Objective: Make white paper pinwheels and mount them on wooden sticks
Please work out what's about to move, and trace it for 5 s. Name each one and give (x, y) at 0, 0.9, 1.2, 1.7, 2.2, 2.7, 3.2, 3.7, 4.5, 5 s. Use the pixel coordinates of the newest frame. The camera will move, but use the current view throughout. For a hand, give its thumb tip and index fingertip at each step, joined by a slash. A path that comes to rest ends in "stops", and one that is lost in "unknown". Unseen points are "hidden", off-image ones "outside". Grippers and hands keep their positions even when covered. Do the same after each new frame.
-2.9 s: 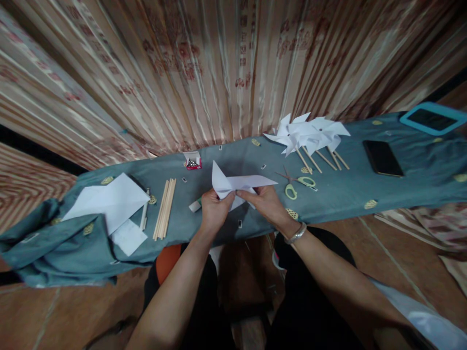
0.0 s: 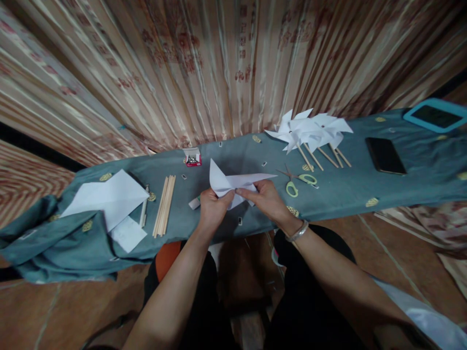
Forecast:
left hand: (235, 192)/(234, 192) (235, 191)/(233, 189) (236, 192)/(234, 189) (238, 194)/(236, 190) (237, 191)/(235, 186) (239, 193)/(236, 189) (238, 193)/(236, 188) (239, 194)/(236, 189) (181, 194)/(181, 189) (171, 201)/(172, 196)

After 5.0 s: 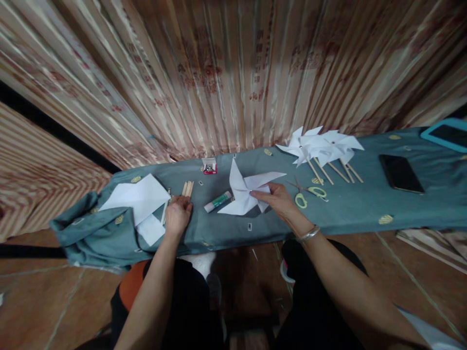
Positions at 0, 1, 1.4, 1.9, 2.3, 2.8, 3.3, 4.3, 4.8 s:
white paper pinwheel: (249, 192) (249, 193) (251, 203) (254, 203) (263, 205) (265, 207) (264, 209) stops
wooden stick: hidden (192, 202) (217, 194) (238, 202) (247, 206) (253, 206) stops
left hand: (189, 203)/(190, 199) (192, 203)/(192, 204) (220, 200)/(218, 200) (240, 209)/(236, 213) (246, 213)/(243, 219) (246, 221)/(242, 223) (241, 218)/(243, 221) (241, 217)/(239, 223) (239, 216)/(239, 225)
right hand: (250, 193)/(251, 190) (249, 194)/(251, 191) (252, 203)/(251, 198) (260, 203)/(258, 198) (268, 205)/(266, 199) (267, 208)/(268, 199) (264, 206)/(264, 203) (262, 207)/(263, 211) (262, 207)/(264, 208)

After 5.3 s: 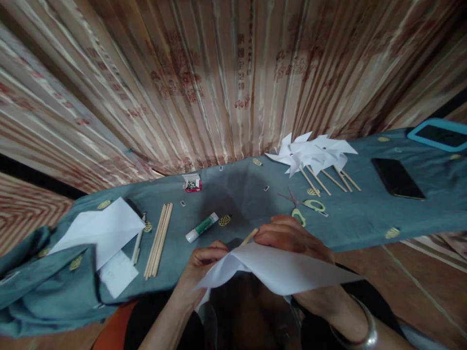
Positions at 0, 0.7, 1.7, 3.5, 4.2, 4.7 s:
white paper pinwheel: (254, 261) (253, 260) (252, 225) (243, 244) stops
wooden stick: (246, 240) (246, 240) hidden (243, 299) (245, 303) (251, 303)
left hand: (227, 263)/(230, 263) (227, 262)/(227, 265) (237, 261)/(230, 264) (251, 286)/(245, 280) (249, 302)/(255, 286) (253, 299)/(262, 285)
right hand: (256, 252)/(256, 248) (257, 251)/(256, 247) (252, 225)/(253, 224) (246, 246)/(245, 236) (246, 245)/(249, 238) (245, 245)/(248, 237)

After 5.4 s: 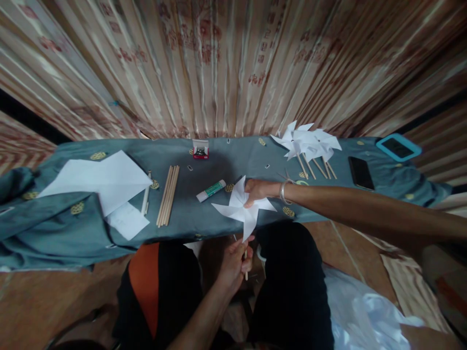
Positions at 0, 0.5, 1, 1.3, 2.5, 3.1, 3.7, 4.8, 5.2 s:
white paper pinwheel: (244, 206) (244, 206) (244, 207) (244, 207) (246, 145) (248, 146) (266, 156) (266, 157) (259, 155)
wooden stick: (246, 245) (240, 239) (240, 239) (239, 240) (248, 187) (247, 186) (257, 193) (258, 195) (254, 192)
left hand: (251, 240)/(254, 238) (244, 238)/(248, 241) (245, 237)/(248, 238) (245, 237)/(247, 237) (254, 183)/(252, 180) (255, 189)/(250, 185) (263, 200)/(258, 194) (265, 200)/(260, 195) (261, 199)/(255, 193)
right hand: (247, 208)/(246, 203) (247, 207)/(248, 203) (247, 208)/(250, 202) (246, 208)/(252, 202) (247, 206)/(247, 214) (245, 205)/(246, 212) (283, 174)/(276, 174) (269, 181)/(267, 188) (293, 170)/(284, 180)

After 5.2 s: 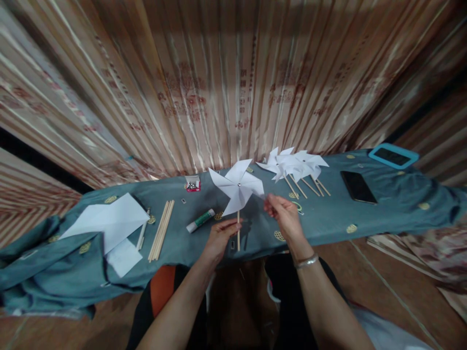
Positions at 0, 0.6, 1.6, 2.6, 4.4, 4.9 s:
right hand: (268, 195)/(266, 205) (267, 197)/(269, 198) (253, 207)/(256, 212) (242, 212)/(245, 220) unknown

